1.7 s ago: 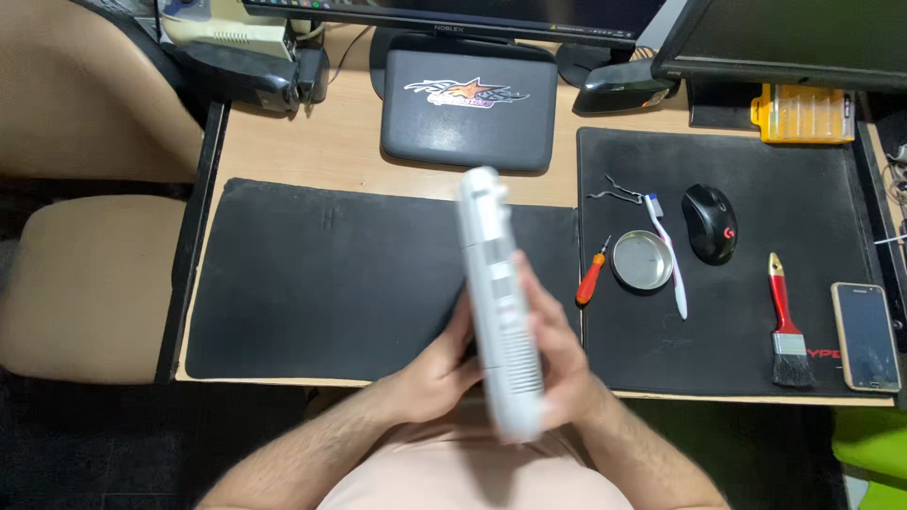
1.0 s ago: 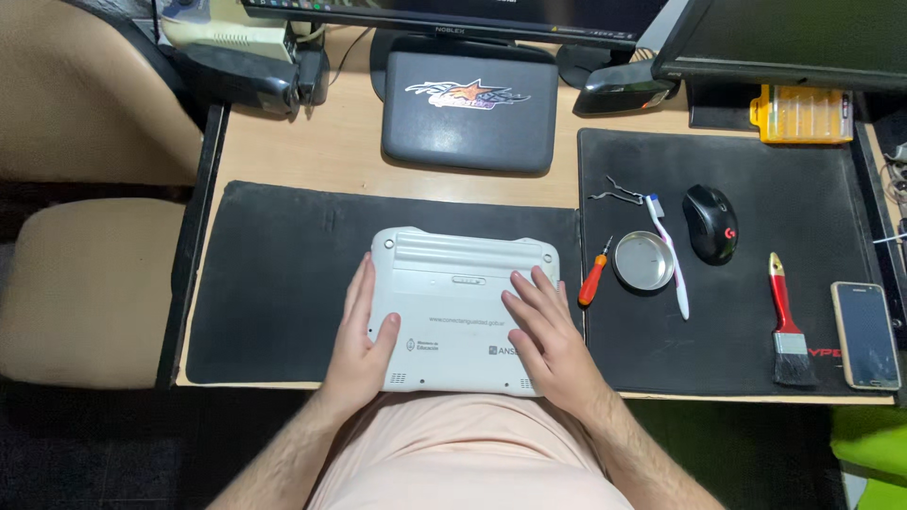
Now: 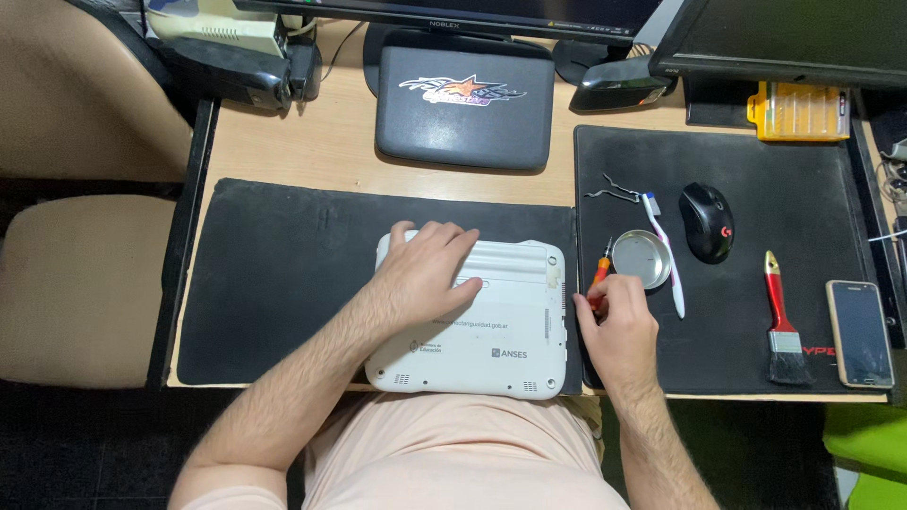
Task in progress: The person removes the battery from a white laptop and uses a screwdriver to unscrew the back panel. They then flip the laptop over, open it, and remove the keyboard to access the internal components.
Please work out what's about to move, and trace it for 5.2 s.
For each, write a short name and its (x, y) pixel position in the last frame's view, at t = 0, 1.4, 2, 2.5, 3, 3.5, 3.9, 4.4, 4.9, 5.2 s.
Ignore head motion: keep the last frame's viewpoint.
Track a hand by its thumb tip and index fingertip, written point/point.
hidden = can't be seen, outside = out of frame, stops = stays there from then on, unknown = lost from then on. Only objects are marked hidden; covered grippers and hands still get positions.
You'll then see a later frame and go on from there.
laptop battery pack: (476, 259) (473, 258) (474, 255) (473, 257) (473, 257) (477, 251) (488, 237) (347, 202) (311, 204) (308, 210)
orange-handled screwdriver: (601, 275) (575, 279) (563, 299) (526, 311) (510, 322) (515, 312) (526, 311) (553, 323) (547, 320) (546, 321)
left hand: (478, 282)/(473, 238) (485, 279)/(479, 233) (487, 278)/(478, 234) (489, 278)/(480, 236) (489, 277)/(482, 237) (488, 276)/(479, 246) (493, 245)/(484, 228) (361, 219)/(349, 179) (333, 226)/(329, 189) (340, 242)/(335, 201)
right hand: (582, 298)/(595, 300) (566, 271)/(573, 271) (552, 296)/(562, 275) (518, 310)/(515, 305) (507, 312)/(491, 299) (511, 312)/(488, 298) (520, 308)/(496, 306) (531, 303)/(521, 301) stops

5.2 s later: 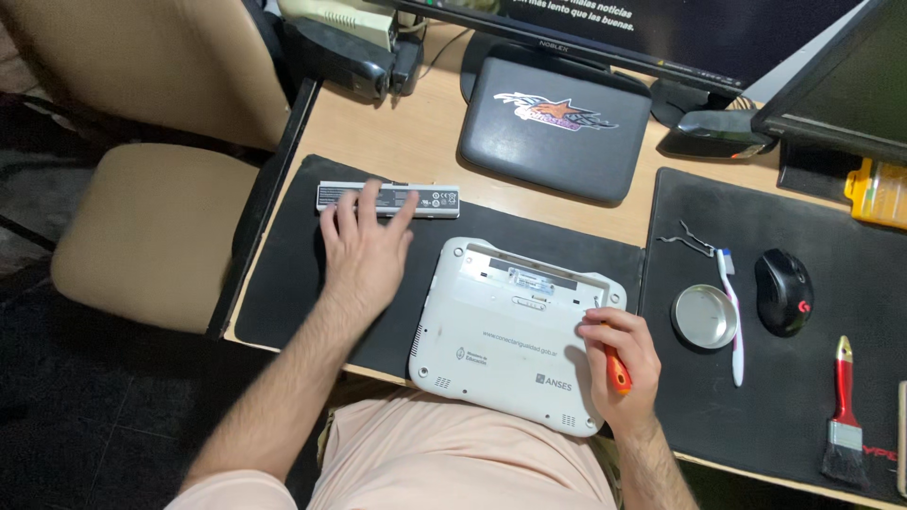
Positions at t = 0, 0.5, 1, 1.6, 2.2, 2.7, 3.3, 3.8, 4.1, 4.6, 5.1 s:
laptop battery pack: (387, 200) (389, 190) (389, 157) (386, 142) (381, 128) (371, 119) (374, 117) stops
orange-handled screwdriver: (614, 360) (613, 360) (614, 360) (613, 360) (612, 360) (613, 359) (613, 361) (630, 342) (625, 272) (608, 280) (605, 282)
left hand: (407, 237)/(412, 196) (418, 243)/(411, 198) (414, 205)/(409, 167) (425, 205)/(398, 148) (420, 192)/(404, 143) (411, 177)/(393, 133) (417, 177)/(392, 125) (496, 263)/(498, 248) (549, 279)/(549, 268) (557, 275)/(552, 274) (554, 275)/(553, 274)
right hand: (590, 336)/(583, 330) (589, 337)/(580, 331) (590, 336)/(580, 331) (589, 337)/(579, 332) (587, 335)/(578, 330) (587, 338)/(580, 331) (587, 337)/(577, 330) (603, 330)/(639, 318) (600, 277)/(626, 254) (586, 276)/(603, 268) (586, 276)/(600, 270)

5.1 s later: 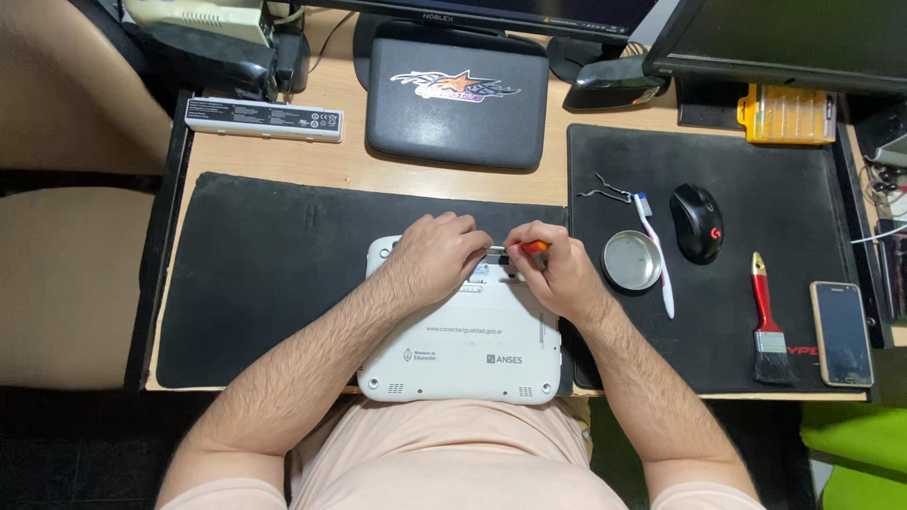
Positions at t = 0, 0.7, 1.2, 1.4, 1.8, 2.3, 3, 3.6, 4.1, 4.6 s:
orange-handled screwdriver: (530, 248) (527, 252) (524, 249) (523, 251) (530, 245) (529, 251) (528, 250) (534, 247) (612, 244) (662, 217)
right hand: (512, 246)/(523, 238) (519, 255)/(516, 243) (522, 254)/(516, 224) (519, 267)/(530, 238) (543, 241)/(520, 230) (526, 254)/(537, 242) (525, 252)/(536, 244) (540, 243)/(522, 243) (650, 217)/(619, 226) (632, 238)/(665, 173)

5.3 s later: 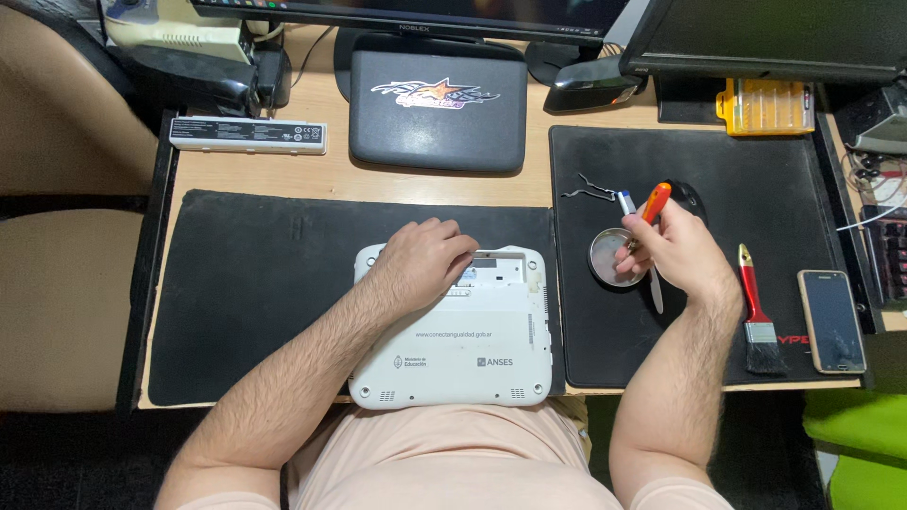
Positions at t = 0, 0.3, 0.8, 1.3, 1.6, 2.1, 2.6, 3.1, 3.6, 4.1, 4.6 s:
orange-handled screwdriver: (649, 211) (653, 205) (596, 222) (599, 206) (528, 226) (473, 244) (472, 245) (466, 250) (476, 245) stops
small round metal dish: (618, 256) (618, 256) (596, 266) (583, 259) stops
left hand: (469, 255)/(470, 252) (469, 257)/(469, 254) (469, 257)/(469, 254) (461, 249)/(465, 245) (427, 228)/(432, 232) (444, 252)/(442, 251) (447, 254)/(446, 251) (450, 253)/(448, 250) stops
right hand: (613, 224)/(618, 232) (632, 212)/(631, 224) (566, 277)/(588, 254) (579, 212)/(578, 235) (507, 250)/(505, 224) (467, 248)/(468, 228) (464, 248)/(465, 232) (481, 246)/(461, 226) (485, 240)/(482, 221) (476, 244)/(480, 231) (485, 242)/(463, 230)

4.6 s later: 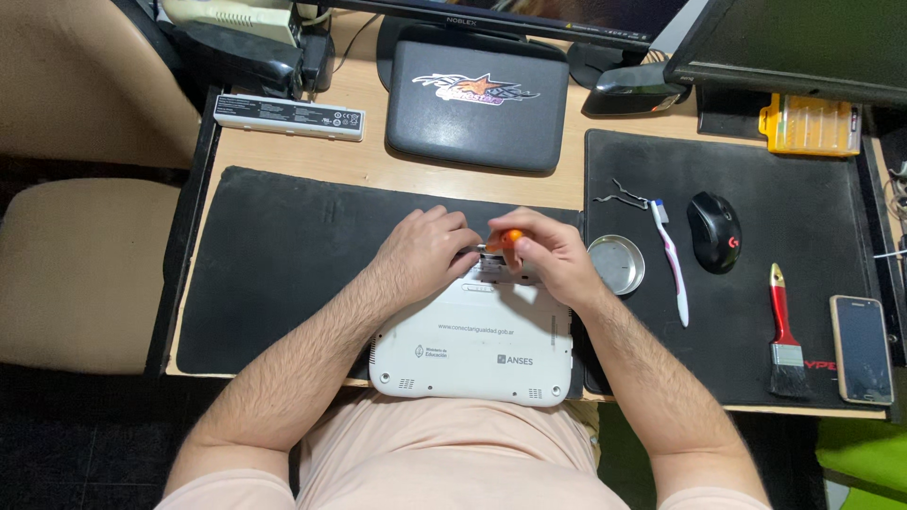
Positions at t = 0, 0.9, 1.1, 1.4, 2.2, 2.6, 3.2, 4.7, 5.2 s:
orange-handled screwdriver: (503, 242) (503, 239) (510, 233) (570, 218) (626, 204) (504, 220) (461, 230) (468, 243) (464, 237)
left hand: (477, 256)/(475, 244) (476, 255)/(472, 245) (477, 257)/(473, 245) (475, 256)/(472, 243) (475, 251)/(470, 240) (425, 220)/(428, 236) (439, 215)/(434, 232) (433, 234)/(438, 237) (435, 234)/(440, 238)
right hand: (513, 240)/(493, 226) (494, 246)/(496, 228) (507, 240)/(504, 219) (565, 213)/(568, 198) (599, 229)/(602, 214) (481, 235)/(483, 223) (452, 240)/(457, 235) (463, 248)/(466, 233) (475, 236)/(451, 225)

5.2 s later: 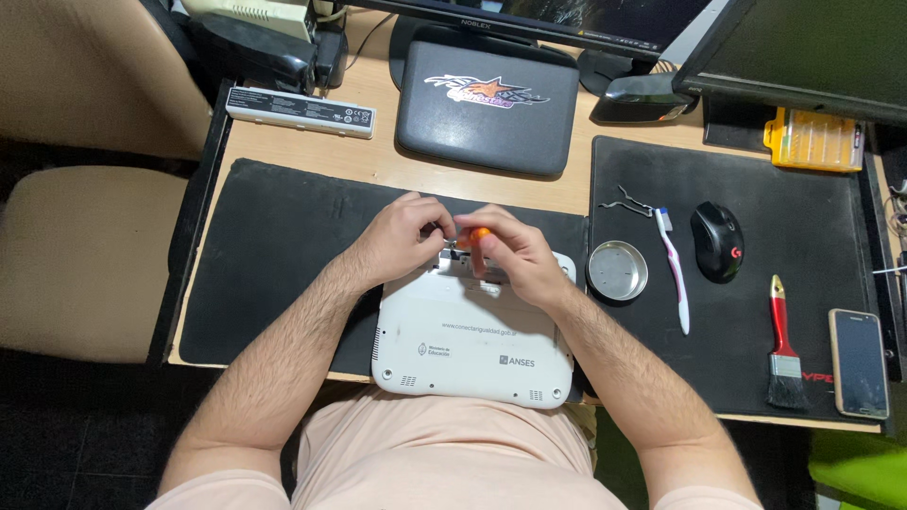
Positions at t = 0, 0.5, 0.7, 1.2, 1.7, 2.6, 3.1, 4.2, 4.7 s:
orange-handled screwdriver: (472, 238) (475, 242) (472, 235) (478, 245) (472, 236) (520, 233) (648, 222) (575, 244) (574, 244)
right hand: (483, 237)/(460, 225) (472, 248)/(475, 229) (489, 230)/(464, 223) (475, 257)/(480, 235) (480, 239)/(460, 226) (527, 223)/(511, 230) (625, 238)/(630, 233) (555, 258)/(566, 236) (555, 259)/(567, 238)

